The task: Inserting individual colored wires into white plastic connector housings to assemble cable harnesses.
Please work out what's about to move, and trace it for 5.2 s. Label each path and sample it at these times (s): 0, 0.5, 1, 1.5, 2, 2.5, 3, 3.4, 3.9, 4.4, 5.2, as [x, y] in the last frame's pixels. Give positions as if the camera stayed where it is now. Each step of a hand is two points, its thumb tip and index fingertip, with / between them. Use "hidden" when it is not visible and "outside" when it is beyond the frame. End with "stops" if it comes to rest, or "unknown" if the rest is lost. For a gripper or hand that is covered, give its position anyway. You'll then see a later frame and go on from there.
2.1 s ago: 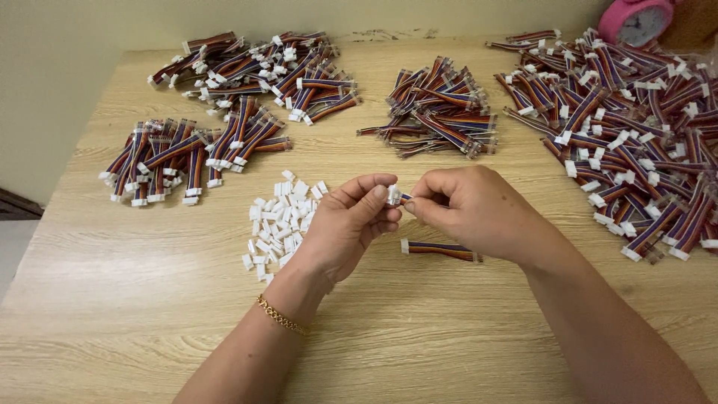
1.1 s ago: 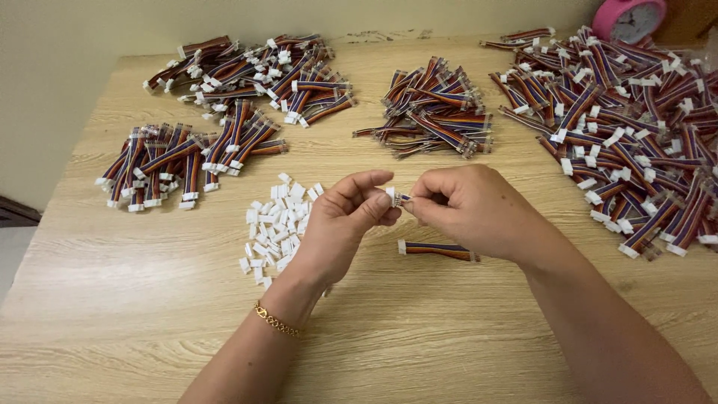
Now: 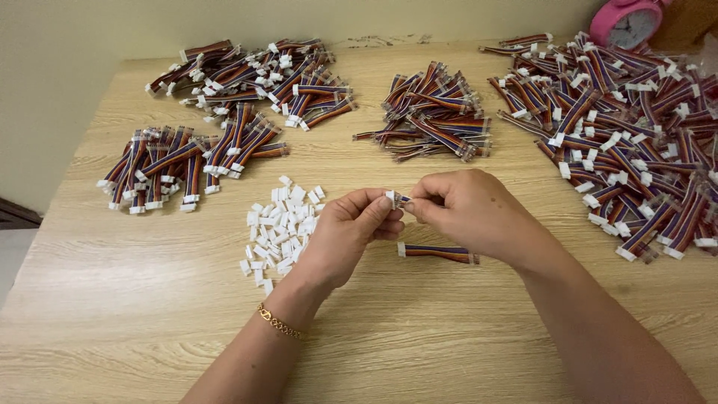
left hand: [385, 197]/[395, 198] [385, 195]/[396, 194] [387, 197]/[396, 195] [391, 198]/[400, 198] [391, 201]/[401, 197] [380, 197]/[392, 193] [386, 199]/[397, 194] [394, 203]/[406, 199] [389, 200]/[399, 196] [398, 209]/[406, 206] [399, 209]/[407, 207]
right hand: [420, 211]/[420, 224] [421, 209]/[420, 222] [417, 208]/[423, 221] [412, 208]/[421, 219] [419, 206]/[418, 218] [412, 191]/[410, 193] [413, 198]/[420, 201] [416, 200]/[417, 204] [419, 203]/[416, 221] stops

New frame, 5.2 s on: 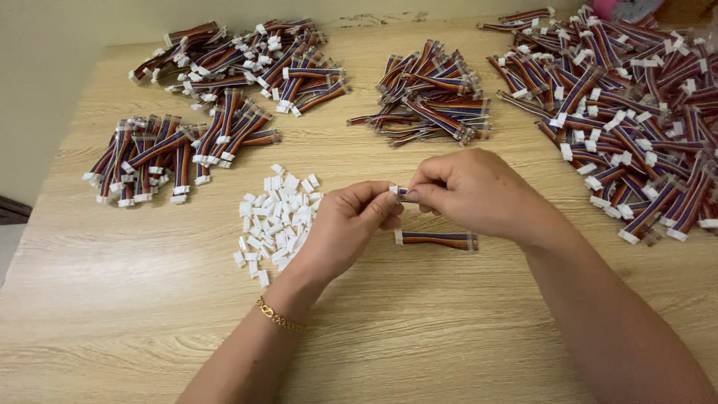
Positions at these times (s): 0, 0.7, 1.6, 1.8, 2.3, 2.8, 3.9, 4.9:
left hand: [395, 194]/[403, 192] [388, 193]/[398, 192] [391, 197]/[398, 194] [388, 193]/[396, 190] [387, 194]/[394, 185] [390, 195]/[397, 186] [380, 189]/[388, 180] [389, 195]/[396, 186]

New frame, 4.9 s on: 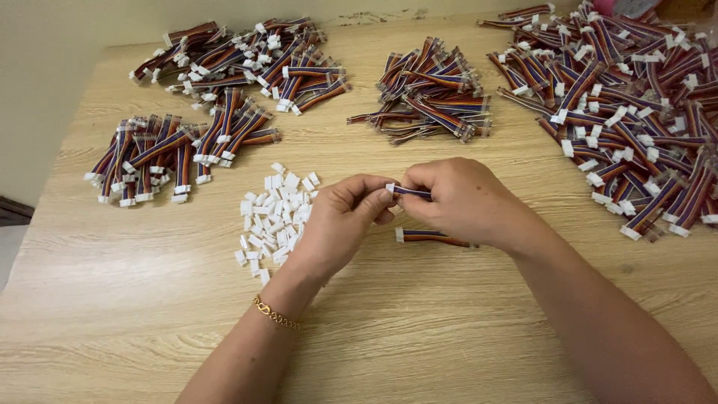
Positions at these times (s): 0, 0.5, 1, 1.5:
white plastic connector housing: [390, 189] [398, 198] [401, 226] [401, 226]
multicolored ribbon cable: [426, 195] [435, 208] [440, 225] [440, 225]
left hand: [387, 193]/[394, 183] [396, 205]/[403, 192] [398, 216]/[395, 199] [397, 209]/[399, 190]
right hand: [406, 202]/[417, 214] [441, 179]/[430, 179] [454, 132]/[469, 118] [473, 126]/[471, 114]

